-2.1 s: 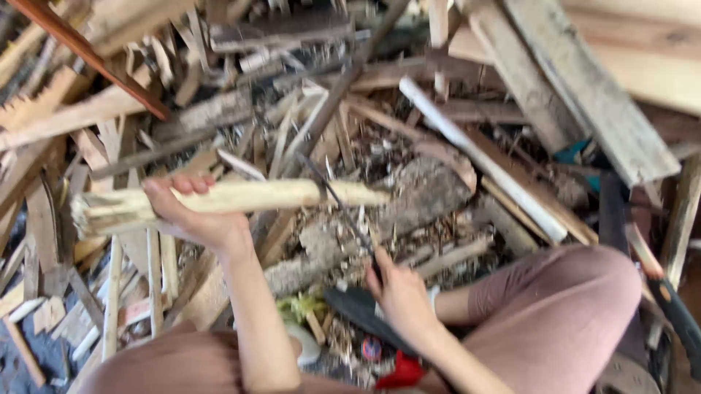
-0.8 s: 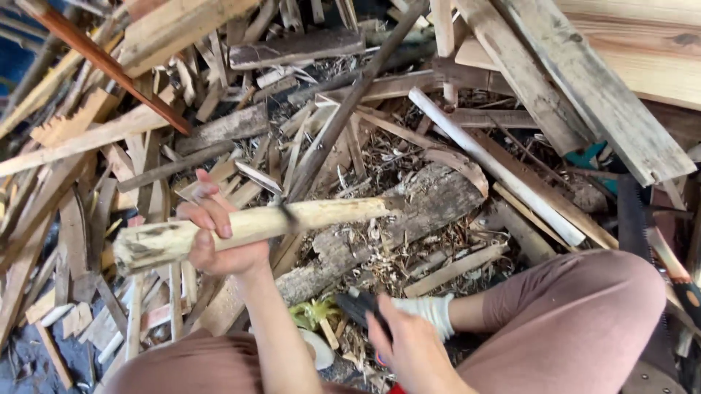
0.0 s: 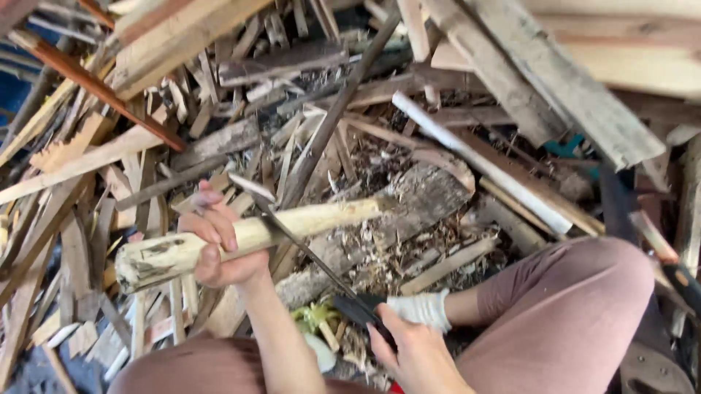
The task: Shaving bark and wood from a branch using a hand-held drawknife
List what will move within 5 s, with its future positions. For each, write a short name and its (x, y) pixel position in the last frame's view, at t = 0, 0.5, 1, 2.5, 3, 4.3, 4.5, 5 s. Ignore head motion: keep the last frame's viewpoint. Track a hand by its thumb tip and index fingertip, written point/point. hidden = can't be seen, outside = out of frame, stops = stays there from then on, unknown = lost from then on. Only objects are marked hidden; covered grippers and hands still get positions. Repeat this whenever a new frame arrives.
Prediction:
pale peeled branch: (252, 233) (261, 234) (251, 225) (241, 183) (233, 173) (231, 188) (233, 200) (231, 209)
long-handled hooked knife: (370, 317) (402, 287) (405, 283) (405, 274) (385, 278) (389, 276) (413, 259) (415, 268)
left hand: (207, 238)/(207, 232) (217, 258)/(217, 247) (206, 222)/(207, 220) (201, 156)/(206, 164) (182, 141)/(163, 142) (174, 162)/(153, 172) (170, 181)/(155, 184) (171, 199)/(181, 204)
right hand: (378, 339)/(380, 318) (394, 285)/(395, 275) (400, 285)/(405, 290) (392, 271)/(397, 273) (380, 281)/(384, 269) (383, 278)/(392, 270) (408, 259)/(414, 262) (405, 264)/(408, 270)

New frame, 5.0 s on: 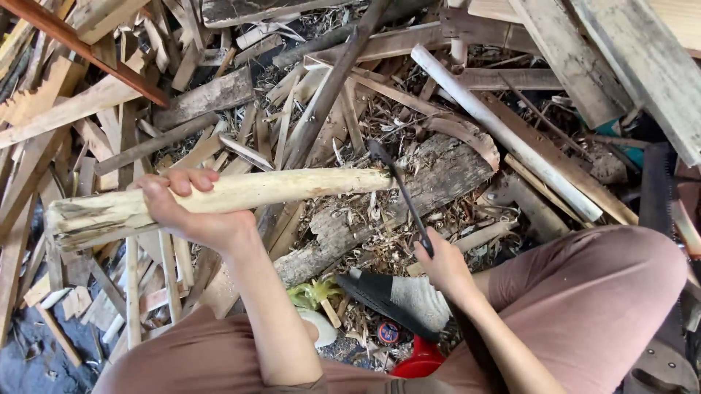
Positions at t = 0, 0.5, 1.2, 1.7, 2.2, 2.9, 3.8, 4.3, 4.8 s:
pale peeled branch: (225, 193) (225, 187) (237, 191) (246, 189) (246, 160) (238, 218) (243, 201) (248, 208) (255, 215)
long-handled hooked knife: (428, 248) (415, 252) (388, 266) (414, 248) (440, 226) (436, 241) (405, 252) (403, 245) (409, 254)
left hand: (148, 184)/(161, 187) (143, 179)/(155, 177) (147, 178)/(160, 186) (162, 180)/(167, 182) (194, 119)/(179, 124) (199, 232)/(199, 217) (186, 187)/(202, 187) (195, 201)/(198, 192) (218, 203)/(214, 200)
right hand: (418, 244)/(421, 250) (410, 253)/(415, 254) (382, 276)/(383, 255) (407, 249)/(408, 242) (432, 230)/(435, 227) (427, 245)/(423, 251) (404, 259)/(407, 255) (402, 254)/(405, 239) (411, 282)/(410, 258)

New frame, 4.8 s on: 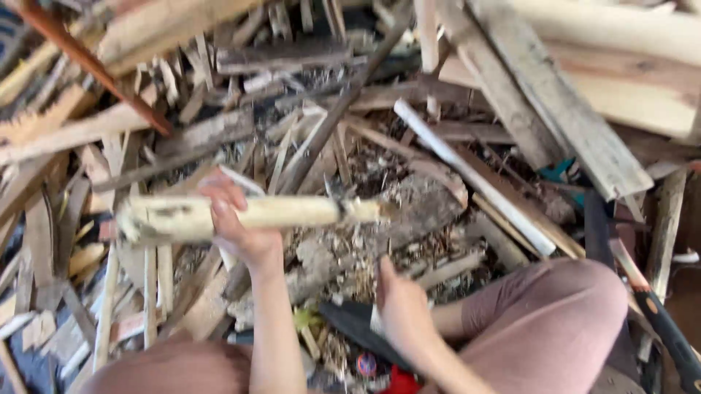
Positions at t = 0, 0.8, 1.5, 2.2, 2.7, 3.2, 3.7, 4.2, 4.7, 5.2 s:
pale peeled branch: (254, 212) (257, 197) (266, 167) (251, 136) (256, 132) (261, 139) (254, 146) (237, 145) (237, 179) (252, 182)
long-handled hooked knife: (386, 268) (388, 252) (396, 263) (387, 254) (393, 252) (391, 240) stops
left hand: (224, 198)/(219, 197) (215, 170)/(220, 175) (238, 131)/(233, 132) (220, 104)/(208, 89) (238, 99)/(227, 92) (239, 97)/(232, 101) (223, 105)/(223, 116) (195, 112)/(205, 124) (178, 160)/(185, 163) (205, 150)/(193, 144)
right hand: (386, 294)/(386, 272) (385, 264)/(386, 256) (389, 267)/(396, 257) (385, 261)/(391, 253) (392, 255)/(395, 249) (395, 251)/(396, 238) (389, 237)/(389, 242) (394, 237)/(396, 234) (386, 232)/(388, 234) (388, 234)/(391, 232)

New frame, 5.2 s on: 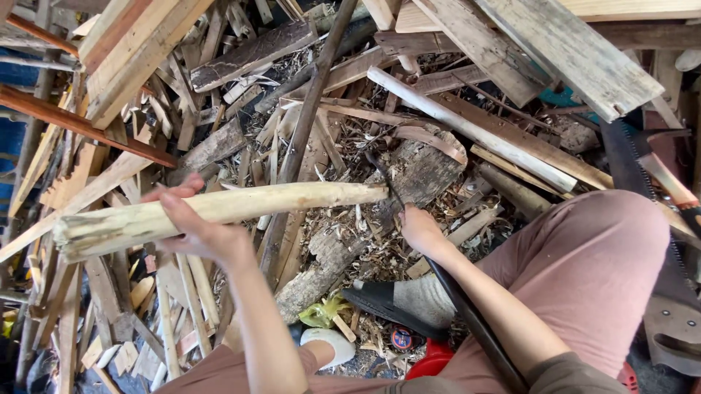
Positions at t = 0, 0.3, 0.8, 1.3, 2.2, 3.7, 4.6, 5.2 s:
pale peeled branch: (222, 206) (223, 189) (222, 206) (217, 223) (220, 225) (234, 240) (229, 248) (228, 250)
long-handled hooked knife: (405, 216) (376, 219) (382, 230) (403, 223) (390, 236) (403, 248) stops
left hand: (161, 190)/(155, 186) (175, 162)/(163, 182) (166, 198)/(138, 190) (164, 231)/(160, 219) (167, 237)/(167, 229) (170, 252)/(172, 247) (183, 262)/(179, 256) (181, 265)/(177, 255)
right hand: (401, 215)/(407, 212) (373, 222)/(375, 217) (374, 232)/(381, 226) (399, 225)/(400, 227) (391, 243)/(401, 231) (391, 226)/(388, 246) (391, 232)/(394, 250) (395, 227)/(397, 243)

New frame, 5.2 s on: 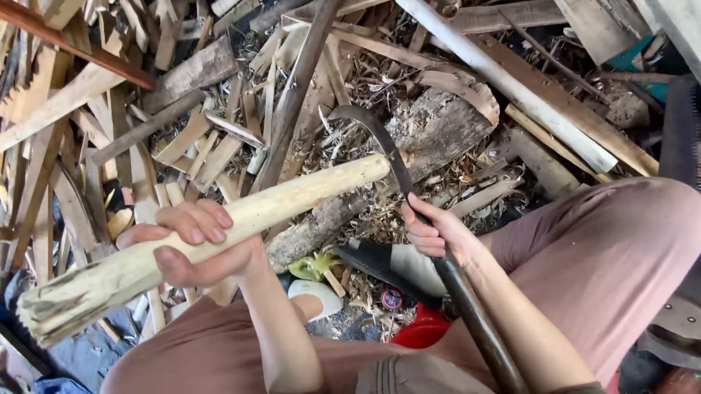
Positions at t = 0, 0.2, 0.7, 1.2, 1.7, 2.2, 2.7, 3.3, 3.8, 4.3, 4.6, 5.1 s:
pale peeled branch: (219, 228) (219, 227) (222, 205) (211, 202) (210, 164) (207, 159) (204, 134) (205, 140) (205, 153) (202, 153) (194, 141) (191, 141)
long-handled hooked knife: (425, 222) (421, 216) (417, 218) (401, 220) (393, 203) (402, 186) (386, 196) (402, 194) (403, 196) (406, 195) (404, 195) (409, 190)
left hand: (159, 248)/(154, 235) (158, 246)/(157, 235) (142, 225)/(132, 216) (122, 225)/(122, 213) (127, 161)/(92, 137) (118, 151)/(87, 117) (139, 103)/(88, 67) (138, 114)/(99, 77) (145, 135)/(127, 110) (137, 136)/(140, 127) (121, 116)/(90, 99) (115, 108)/(101, 118)
right hand: (412, 198)/(415, 218) (409, 194)/(409, 215) (407, 219)/(403, 221) (396, 227)/(401, 218) (393, 213)/(398, 199) (395, 187)/(402, 183) (387, 200)/(392, 188) (409, 202)/(406, 196) (408, 207)/(409, 199) (418, 203)/(415, 197) (413, 197)/(418, 186) (417, 203)/(416, 194)

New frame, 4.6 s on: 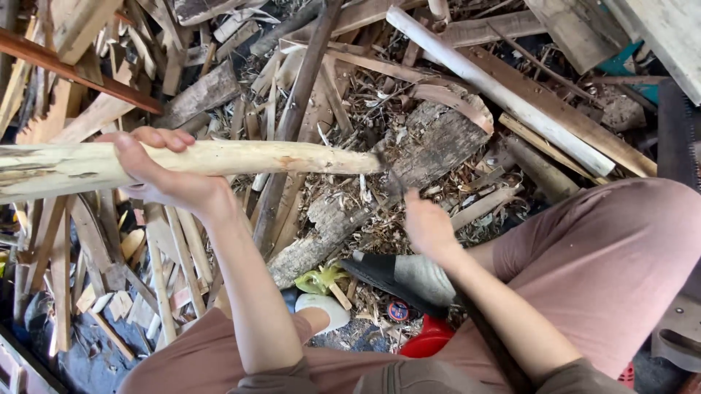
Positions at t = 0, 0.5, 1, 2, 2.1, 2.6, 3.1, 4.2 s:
pale peeled branch: (195, 159) (191, 159) (193, 166) (193, 158) (200, 154) (192, 158) (193, 175) (200, 195)
long-handled hooked knife: (407, 200) (413, 194) (415, 194) (403, 195) (391, 195) (387, 191) (389, 192) (407, 192)
left hand: (122, 140)/(97, 125) (115, 133)/(106, 143) (123, 151)/(108, 133) (113, 134)/(81, 168) (110, 132)/(76, 152) (104, 139)/(82, 149) (105, 175)/(99, 168) (124, 217)/(164, 189)
right hand: (416, 202)/(422, 190) (421, 207)/(420, 199) (426, 204)/(423, 198) (412, 203)/(413, 189) (402, 208)/(401, 192) (388, 199)/(395, 188) (400, 203)/(396, 177) (419, 211)/(417, 193)

